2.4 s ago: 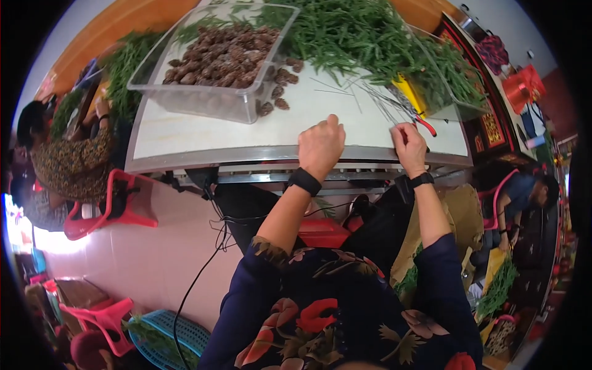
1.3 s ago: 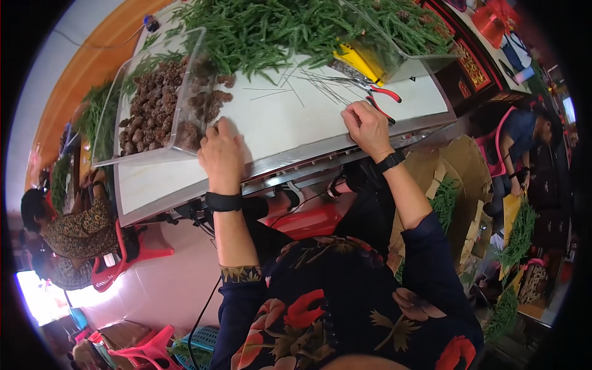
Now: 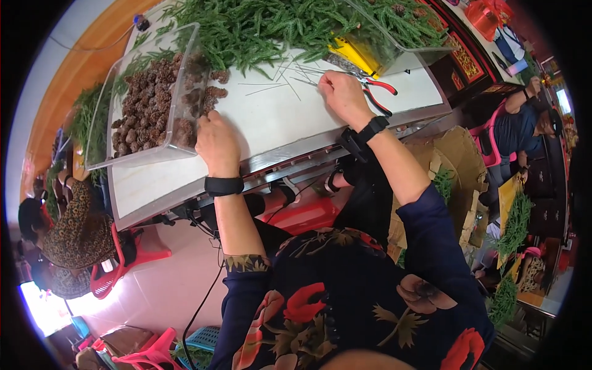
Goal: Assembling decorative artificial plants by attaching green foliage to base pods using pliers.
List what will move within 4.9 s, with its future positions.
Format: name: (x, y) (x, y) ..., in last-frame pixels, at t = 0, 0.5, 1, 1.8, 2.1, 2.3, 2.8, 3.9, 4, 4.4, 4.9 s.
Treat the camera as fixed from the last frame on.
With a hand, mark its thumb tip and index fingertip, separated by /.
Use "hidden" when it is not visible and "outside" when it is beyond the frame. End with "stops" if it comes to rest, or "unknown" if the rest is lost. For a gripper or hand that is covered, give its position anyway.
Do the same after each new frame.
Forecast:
small brown pine cone: hidden (240, 128) (276, 152) (276, 161) (277, 165) (277, 167) (276, 180) (233, 203) (237, 200) (253, 201) (264, 209)
thin metal wire: hidden hidden (309, 140) (292, 169) (290, 170) (290, 169) hidden (247, 196) (252, 193) (264, 192) (270, 201)
left hand: (221, 124)/(216, 121) (243, 127)/(235, 114) (269, 153)/(270, 137) (273, 167)/(266, 143) unknown
right hand: (323, 83)/(324, 86) (326, 81)/(327, 83) (322, 155)/(320, 154) (306, 174)/(305, 170) (305, 173)/(305, 169) (305, 173)/(305, 167) (294, 182)/(294, 181) (258, 195)/(255, 193) (264, 192)/(261, 188) (275, 186)/(272, 182) (281, 194)/(278, 192)

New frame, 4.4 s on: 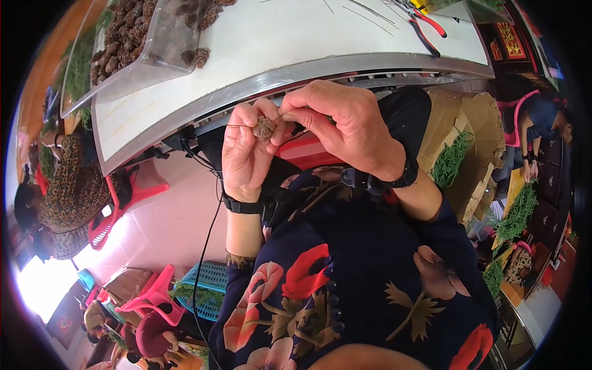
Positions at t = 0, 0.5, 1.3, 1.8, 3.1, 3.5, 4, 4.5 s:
small brown pine cone: (264, 129) (277, 141) (296, 133) (277, 130) (294, 124) (293, 124) (296, 114) (295, 117)
thin metal wire: (279, 117) (287, 130) (279, 112) (275, 101) (299, 93) (295, 92) (300, 83) (293, 88)
left hand: (239, 133)/(248, 125) (256, 134)/(265, 134) (283, 122)/(284, 120) (267, 123)/(262, 115) (288, 115)/(300, 119) (282, 114)/(292, 116) (289, 104)/(297, 109) (287, 111)/(293, 116)
right hand: (295, 110)/(292, 105) (301, 122)/(299, 118) (291, 118)/(291, 106) (301, 107)/(295, 105) (299, 106)/(300, 110) (294, 107)/(295, 106) (301, 93)/(301, 97) (297, 102)/(297, 105)

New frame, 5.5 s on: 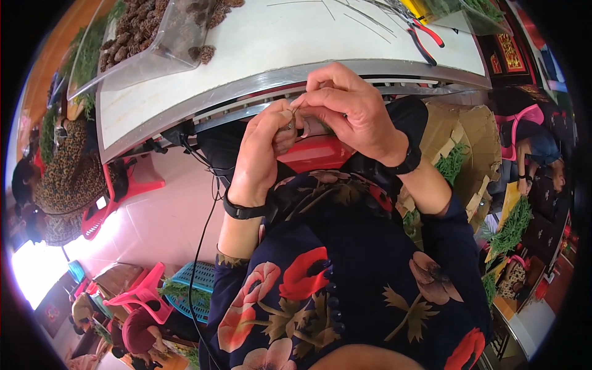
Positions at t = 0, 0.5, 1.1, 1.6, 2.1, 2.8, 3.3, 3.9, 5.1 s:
small brown pine cone: (290, 122) (298, 115) (308, 107) (307, 109) (306, 111) (253, 130) (222, 144) (196, 239) hidden
thin metal wire: hidden hidden (315, 91) hidden hidden hidden hidden (197, 217) hidden
left hand: (286, 115)/(297, 124) (297, 113)/(306, 124) (311, 109)/(302, 105) (312, 118)/(326, 129) (311, 116)/(306, 108) (273, 128)/(265, 119) (222, 152)/(212, 144) (201, 234)/(190, 225) unknown
right hand: (312, 110)/(302, 101) (317, 110)/(308, 103) (332, 99)/(327, 91) (338, 113)/(320, 116) (319, 105)/(320, 97) (278, 114)/(280, 113) (406, 154)/(405, 158) (297, 129)/(293, 131) (499, 222)/(488, 222)

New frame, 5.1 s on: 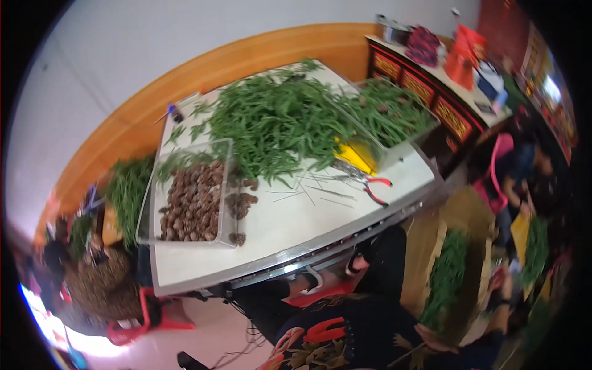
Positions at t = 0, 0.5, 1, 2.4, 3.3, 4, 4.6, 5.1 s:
small brown pine cone: hidden hidden hidden (214, 290) hidden (334, 217) stops
thin metal wire: hidden hidden hidden (219, 275) (304, 240) (331, 201) stops
left hand: (98, 356)/(95, 346) (56, 332)/(56, 318) unknown
right hand: (506, 265)/(496, 274) (515, 329)/(511, 324) (493, 360)/(488, 356) (517, 326)/(508, 328) (314, 244)/(309, 245) (338, 208)/(332, 212) (337, 205)/(330, 208) (340, 203)/(333, 207)

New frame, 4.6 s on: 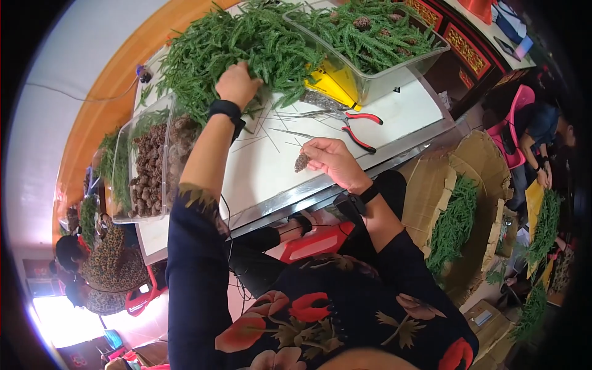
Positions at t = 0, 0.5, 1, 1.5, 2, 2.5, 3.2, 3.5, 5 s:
small brown pine cone: (302, 162) (305, 160) (304, 160) (304, 158) (298, 178) (257, 229) hidden hidden (285, 217)
thin metal wire: (298, 142) (302, 142) (301, 143) (303, 141) (296, 157) (244, 218) hidden hidden hidden
green foliage sprig: hidden (213, 60) (225, 117) (228, 152) (227, 177) (235, 193) (257, 201) (263, 203) (270, 216)
tangled clump of green foliage: hidden (238, 69) (255, 120) (265, 130) stops
left hand: (258, 76)/(248, 69) (208, 58)/(207, 57) (221, 116)/(225, 111) (218, 162)/(217, 152) (217, 193)/(214, 181) (228, 211)/(227, 199) (252, 216)/(242, 203) (252, 216)/(246, 210) (255, 222)/(258, 206)
right hand: (307, 149)/(300, 153) (312, 147)/(304, 151) (310, 147)/(303, 150) (310, 145)/(303, 149) (302, 164)/(296, 169) (263, 217)/(261, 211) (275, 211)/(275, 208) (295, 204)/(295, 202) (286, 206)/(288, 202)

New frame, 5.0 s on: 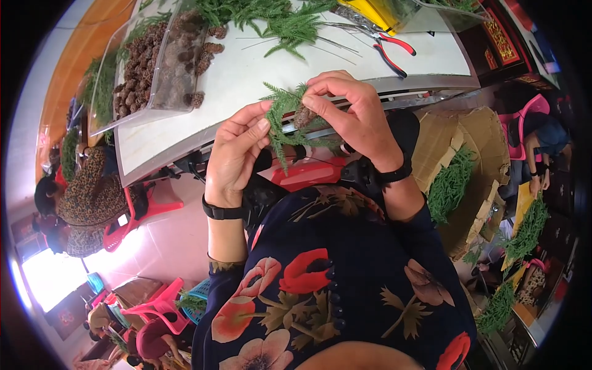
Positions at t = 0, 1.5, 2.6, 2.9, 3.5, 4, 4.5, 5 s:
small brown pine cone: (304, 116) (360, 104) (301, 133) (299, 133) (296, 133) (310, 131) (304, 138) (296, 139)
green foliage sprig: (285, 113) (248, 115) (284, 116) (284, 122) (285, 117) (286, 116) (282, 113) (278, 116)
left hand: (264, 120)/(270, 103) (220, 112)/(233, 111) (265, 119)/(275, 114) (275, 125)/(284, 116) (266, 127)/(276, 119) (265, 125)/(275, 118) (267, 123)/(269, 117) (256, 118)/(263, 119)
right hand: (309, 103)/(311, 100) (369, 90)/(347, 90) (308, 122)/(311, 120) (303, 123)/(306, 119) (303, 145)/(302, 123) (312, 144)/(317, 124) (304, 146)/(310, 130) (298, 146)/(301, 132)

